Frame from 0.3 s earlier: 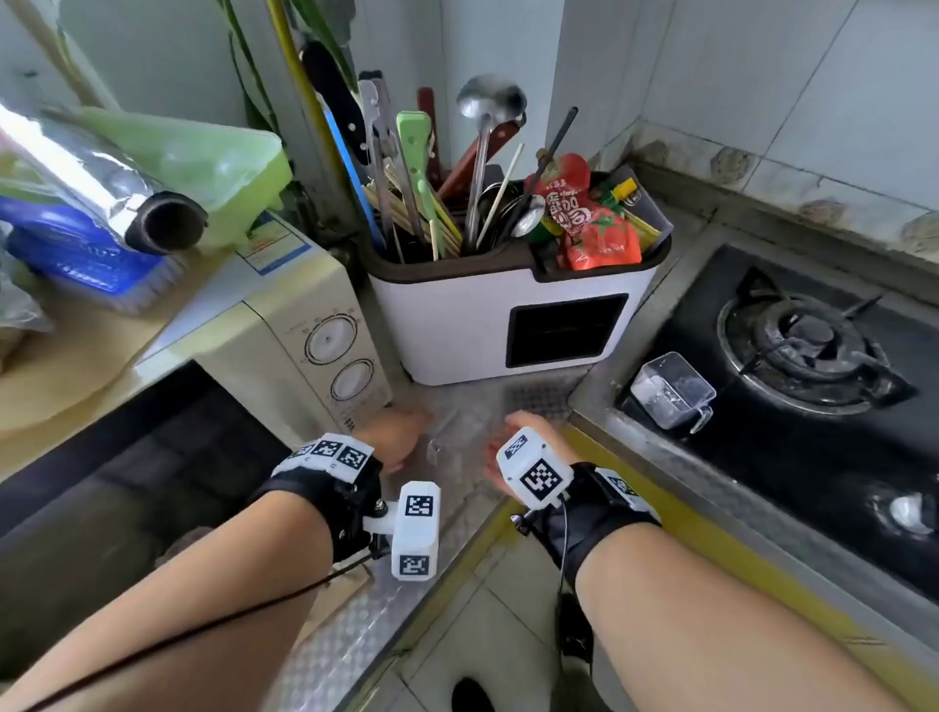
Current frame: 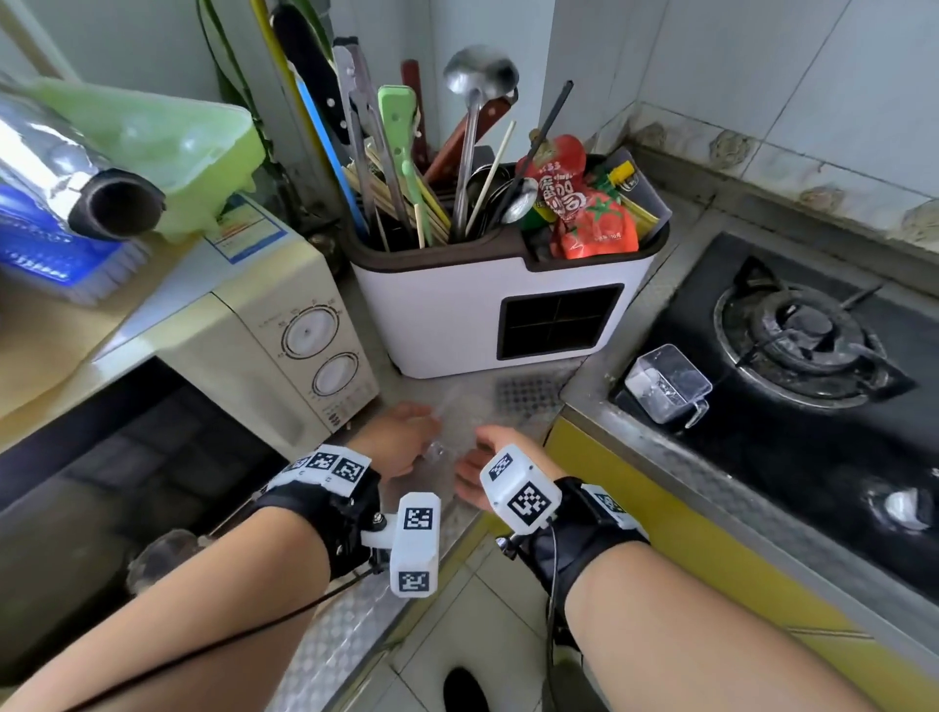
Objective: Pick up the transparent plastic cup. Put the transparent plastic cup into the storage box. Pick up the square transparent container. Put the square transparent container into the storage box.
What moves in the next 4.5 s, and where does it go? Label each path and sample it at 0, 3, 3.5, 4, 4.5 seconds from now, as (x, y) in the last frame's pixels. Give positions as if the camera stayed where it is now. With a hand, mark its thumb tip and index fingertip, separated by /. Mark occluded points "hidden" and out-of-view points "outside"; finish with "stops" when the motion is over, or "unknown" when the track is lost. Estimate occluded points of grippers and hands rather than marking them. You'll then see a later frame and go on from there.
transparent plastic cup: (456, 426) (532, 332) (532, 332) (532, 332) hidden
square transparent container: (668, 385) (742, 361) (709, 322) (710, 281) (714, 246)
left hand: (438, 418)/(440, 418) (647, 383)/(645, 395) (611, 349)/(615, 370) (587, 325)/(588, 343) (559, 319)/(563, 327)
right hand: (467, 431)/(467, 442) (680, 418)/(686, 412) (629, 369)/(633, 365) (599, 342)/(607, 340) (600, 325)/(605, 318)

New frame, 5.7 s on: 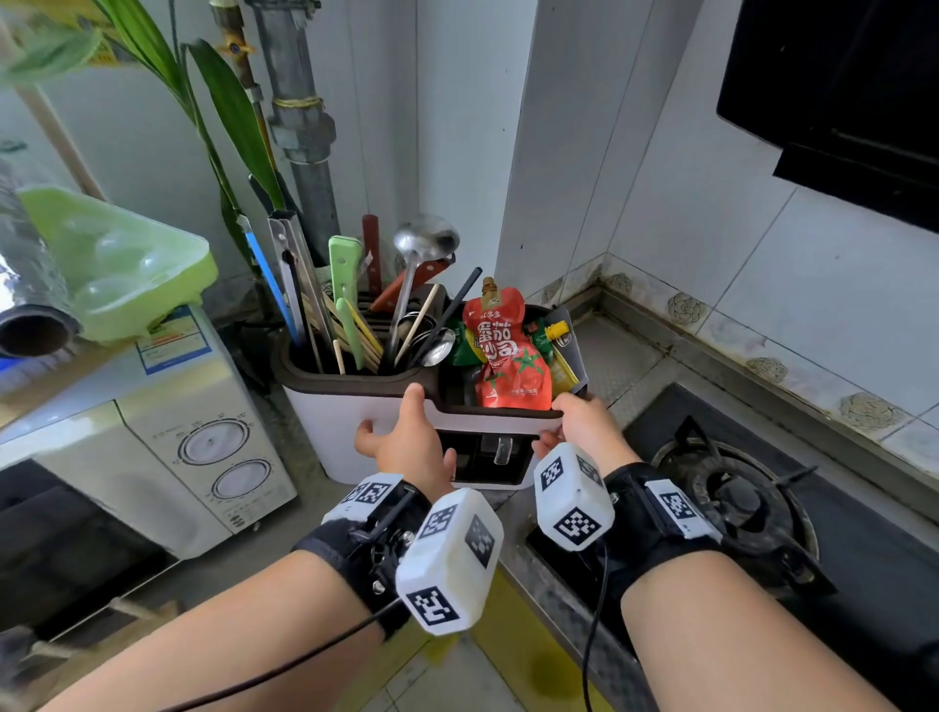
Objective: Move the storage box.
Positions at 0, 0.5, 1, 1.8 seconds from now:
white and brown storage box: (428, 411) (415, 392) (412, 375) (409, 368)
left hand: (422, 385)/(376, 415) (381, 358)/(357, 378) (360, 324)/(368, 355) (356, 312)/(366, 349)
right hand: (549, 402)/(552, 399) (523, 414)/(531, 415) (505, 402)/(514, 412) (493, 392)/(511, 403)

